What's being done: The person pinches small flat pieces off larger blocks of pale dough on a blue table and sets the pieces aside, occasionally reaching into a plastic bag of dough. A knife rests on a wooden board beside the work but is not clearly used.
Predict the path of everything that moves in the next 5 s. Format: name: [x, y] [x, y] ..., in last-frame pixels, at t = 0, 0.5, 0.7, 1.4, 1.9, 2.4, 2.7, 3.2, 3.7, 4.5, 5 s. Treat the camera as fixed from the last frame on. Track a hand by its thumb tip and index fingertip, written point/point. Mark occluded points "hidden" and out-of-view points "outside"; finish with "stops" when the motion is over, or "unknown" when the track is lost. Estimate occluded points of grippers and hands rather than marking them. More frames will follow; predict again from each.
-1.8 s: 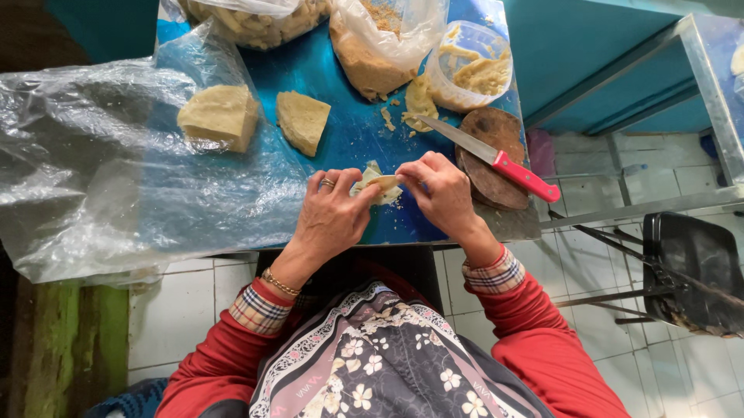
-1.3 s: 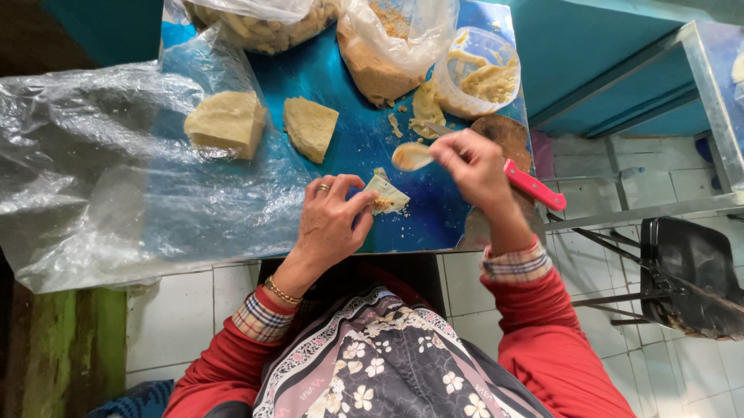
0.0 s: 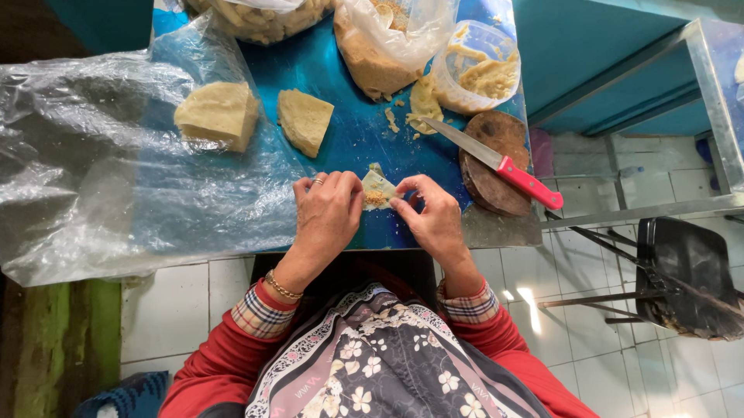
left hand: [362, 192]/[357, 193] [359, 198]/[355, 198] [363, 199]/[359, 193] [371, 201]/[368, 198] [368, 183]/[361, 176] [370, 192]/[366, 195] stops
right hand: [392, 201]/[400, 190] [393, 208]/[390, 192] [386, 213]/[385, 190] [380, 194]/[380, 188] [378, 197]/[377, 189] [379, 196]/[382, 188] [382, 192]/[380, 188] [459, 118]/[468, 89] [471, 102]/[478, 88] [467, 98]/[481, 83] [416, 180]/[387, 178]

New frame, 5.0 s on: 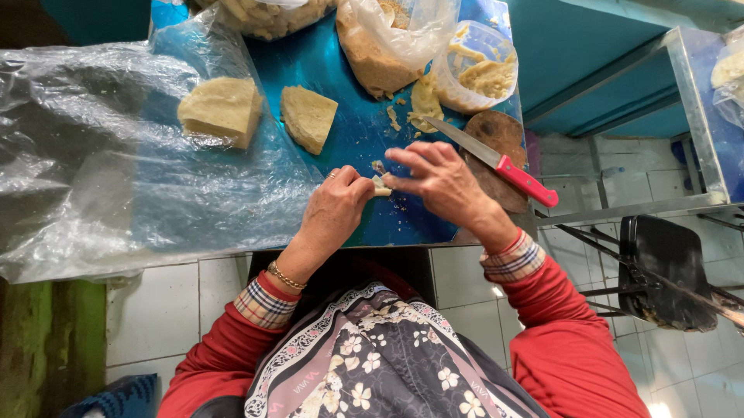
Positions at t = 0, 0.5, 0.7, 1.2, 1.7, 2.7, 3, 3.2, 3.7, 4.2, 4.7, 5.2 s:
thin pale dough wrapper with filling: [380, 187] [375, 186] [376, 174] [378, 165] hidden hidden hidden hidden hidden hidden hidden hidden
thin translucent dough wrapper: hidden hidden hidden hidden hidden hidden hidden hidden hidden hidden [324, 172] [365, 183]
pale yellow triangular dough wrapper: hidden hidden hidden hidden hidden [337, 81] [351, 134] [351, 152] [363, 165] [371, 184] [371, 170] [386, 173]
left hand: [371, 193]/[367, 193] [371, 194]/[369, 185] [369, 186]/[369, 185] [372, 177]/[368, 176] [376, 183]/[372, 182] [323, 114]/[319, 110] [345, 135]/[343, 135] [362, 159]/[355, 161] [370, 183]/[365, 183] [357, 187]/[362, 179] [323, 175]/[322, 158] [366, 191]/[365, 167]
right hand: [413, 178]/[385, 176] [385, 187]/[386, 183] [383, 189]/[380, 174] [383, 168]/[378, 154] [292, 6]/[297, 10] [345, 79]/[341, 76] [361, 132]/[354, 115] [369, 158]/[365, 135] [378, 185]/[379, 161] [388, 176]/[381, 167] [388, 192]/[369, 175] [403, 180]/[394, 171]

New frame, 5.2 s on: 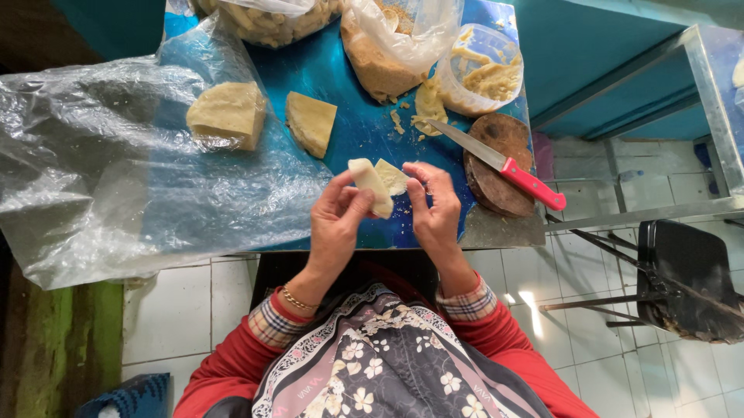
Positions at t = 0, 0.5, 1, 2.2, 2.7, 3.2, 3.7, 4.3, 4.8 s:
thin translucent dough wrapper: [371, 187] [436, 167] [368, 158] stops
pale yellow triangular dough wrapper: [392, 176] [392, 178] [331, 165] [383, 196] [387, 195] [383, 198] [375, 206] [369, 189] [385, 205]
small torn dough wrapper scrap: hidden hidden hidden hidden hidden hidden [398, 214] [437, 162] [446, 165]
left hand: [372, 195]/[371, 171] [376, 170]/[369, 165] [330, 162]/[321, 149] [377, 194]/[375, 187] [386, 205]/[380, 193] [379, 203]/[380, 198] [354, 199]/[360, 188] [350, 190]/[356, 175] [368, 205]/[365, 186]
right hand: [409, 183]/[400, 175] [438, 164]/[448, 152] [381, 158]/[379, 130] [393, 203]/[387, 193] [394, 201]/[393, 198] [387, 210]/[391, 201] [404, 196]/[401, 189] [439, 165]/[444, 148] [401, 197]/[396, 192]

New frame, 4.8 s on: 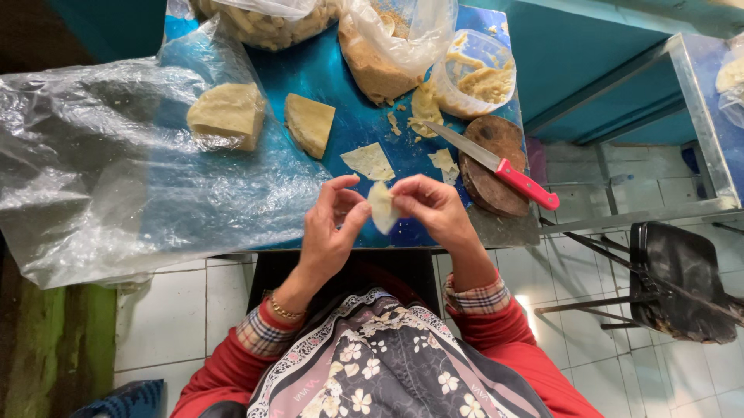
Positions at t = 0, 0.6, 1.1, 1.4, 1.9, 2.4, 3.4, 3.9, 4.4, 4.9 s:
thin translucent dough wrapper: [369, 161] [384, 153] [367, 145] stops
pale yellow triangular dough wrapper: [381, 207] [416, 194] [375, 171] [374, 164] stops
small torn dough wrapper scrap: [444, 165] [444, 165] [444, 165] [444, 165] [444, 165] [444, 165] [444, 165] [440, 160] [443, 127] [438, 156]
left hand: [364, 207]/[362, 188] [370, 175]/[388, 153] [341, 174]/[357, 159] [352, 185]/[363, 169] [349, 188]/[360, 174] [353, 184]/[367, 167] [362, 192]/[373, 164] [368, 196]/[373, 169] [357, 196]/[364, 179] [359, 208]/[366, 193]
right hand: [397, 199]/[393, 194] [425, 186]/[421, 177] [386, 168]/[373, 152] [392, 161]/[375, 143] [470, 118]/[479, 89] [488, 116]/[490, 103] [430, 115]/[410, 100] [452, 171]/[460, 165] [459, 134]/[459, 132] [457, 81]/[454, 78]

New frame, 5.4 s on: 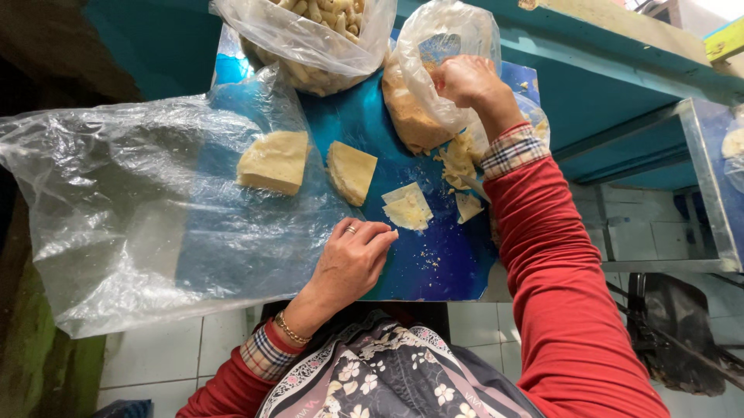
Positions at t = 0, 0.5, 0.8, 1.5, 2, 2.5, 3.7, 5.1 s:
small pale plastic spoon: hidden hidden hidden [438, 47] [442, 55] [446, 63] [424, 195] [423, 64]
left hand: [386, 248]/[392, 236] [385, 250]/[394, 237] [384, 248]/[391, 236] [378, 244]/[387, 233] [375, 247]/[386, 234] [373, 243]/[385, 231] [377, 224]/[398, 204] [379, 197]/[373, 196]
right hand: [444, 90]/[439, 87] [439, 79]/[432, 73] [432, 69]/[425, 64] [448, 65]/[434, 47] [426, 74]/[424, 70] [455, 54]/[453, 53] [426, 189]/[424, 185] [412, 215]/[420, 211]

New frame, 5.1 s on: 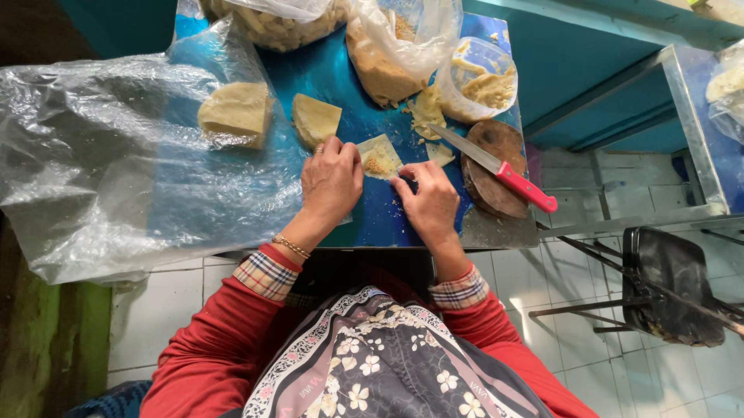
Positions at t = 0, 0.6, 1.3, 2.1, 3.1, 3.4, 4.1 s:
thin translucent dough wrapper: [375, 145] [375, 145] [375, 145] [380, 163] [375, 167] stops
pale yellow triangular dough wrapper: [380, 164] [382, 167] [376, 171] [384, 192] [391, 211] [390, 208] [390, 204]
left hand: [359, 162]/[353, 162] [368, 172]/[365, 167] [369, 174]/[368, 170] [354, 173]/[361, 164] [388, 224]/[380, 224] [384, 220]/[380, 221] [382, 217]/[381, 215]
right hand: [393, 178]/[401, 174] [389, 182]/[398, 175] [377, 187]/[380, 165] [390, 201]/[382, 196] [391, 224]/[396, 219] [392, 230]/[393, 220] [391, 225]/[391, 214]

